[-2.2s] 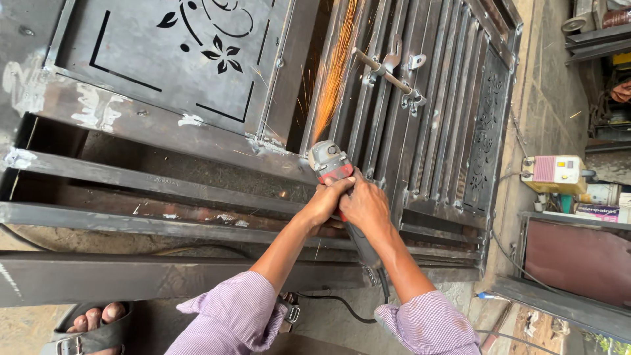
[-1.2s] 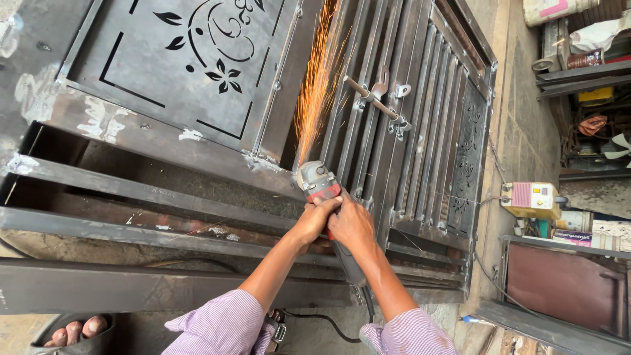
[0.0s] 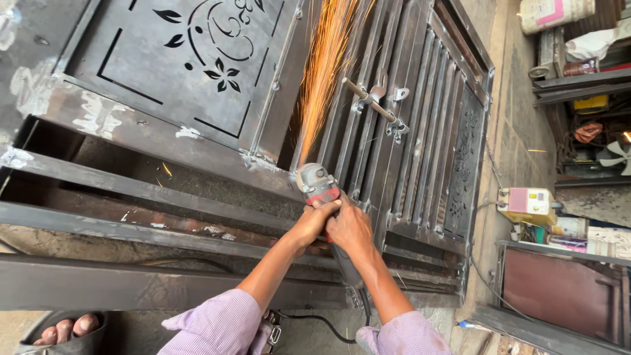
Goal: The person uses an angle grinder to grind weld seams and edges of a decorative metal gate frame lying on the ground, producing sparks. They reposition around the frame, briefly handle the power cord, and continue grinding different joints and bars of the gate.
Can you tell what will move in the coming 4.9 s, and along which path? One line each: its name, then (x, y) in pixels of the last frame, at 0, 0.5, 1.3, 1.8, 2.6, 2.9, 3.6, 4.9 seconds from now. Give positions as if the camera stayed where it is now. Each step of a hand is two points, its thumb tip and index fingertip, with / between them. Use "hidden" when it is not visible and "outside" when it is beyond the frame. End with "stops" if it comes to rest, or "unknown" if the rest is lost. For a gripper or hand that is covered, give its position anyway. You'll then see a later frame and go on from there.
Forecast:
red and grey corded angle grinder: (328, 217) (331, 214) (330, 202) stops
left hand: (338, 201)/(333, 213) (338, 198)/(333, 201) (341, 201)/(329, 187) (340, 202)/(327, 191) (340, 204)/(328, 192) (340, 203)/(329, 190) (341, 204)/(331, 196) (338, 200)/(330, 198)
right hand: (325, 205)/(333, 190) (321, 202)/(333, 186) (326, 206)/(341, 173) stops

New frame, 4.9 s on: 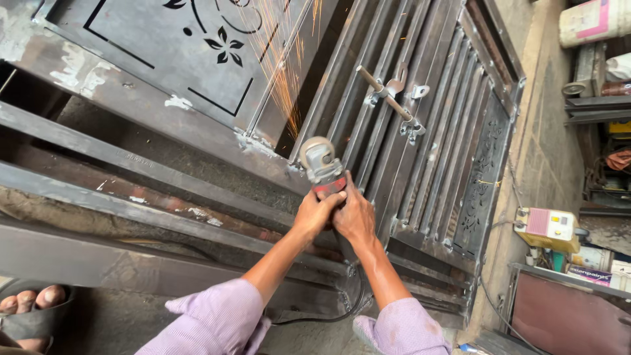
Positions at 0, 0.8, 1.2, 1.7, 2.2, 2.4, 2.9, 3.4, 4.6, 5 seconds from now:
red and grey corded angle grinder: (334, 196) (351, 229) (347, 225) (339, 222) (342, 228) (346, 231) (346, 230) (345, 230) (341, 223) (338, 223)
left hand: (339, 197)/(331, 195) (359, 217)/(345, 230) (357, 212)/(345, 221) (352, 206)/(328, 210) (356, 217)/(329, 223) (360, 217)/(339, 224) (359, 218)/(341, 225) (360, 215)/(337, 222) (352, 218)/(345, 217) (351, 215)/(337, 216)
right hand: (331, 198)/(349, 170) (346, 210)/(358, 211) (342, 209)/(353, 209) (335, 206)/(344, 205) (339, 213)/(347, 214) (343, 214)/(352, 218) (343, 211)/(351, 214) (343, 212)/(353, 218) (334, 211)/(350, 203) (330, 211)/(347, 205)

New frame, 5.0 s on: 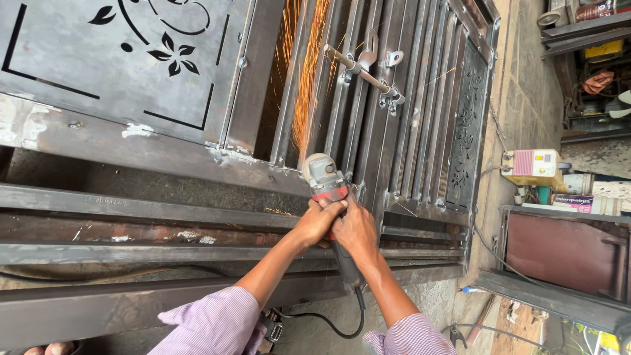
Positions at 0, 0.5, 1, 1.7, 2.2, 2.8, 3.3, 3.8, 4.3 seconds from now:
left hand: (344, 202)/(330, 202) (350, 202)/(337, 207) (349, 202)/(334, 207) (347, 203)/(327, 208) (346, 195)/(337, 188) (343, 200)/(337, 191) (345, 207)/(338, 201) (346, 202)/(342, 196) (345, 208)/(341, 208)
right hand: (323, 202)/(339, 191) (331, 201)/(344, 196) (331, 201)/(343, 200) (328, 203)/(341, 198) (331, 201)/(348, 175) (337, 208)/(350, 173) (337, 210)/(351, 176) (332, 205)/(350, 175) (334, 208)/(353, 181)

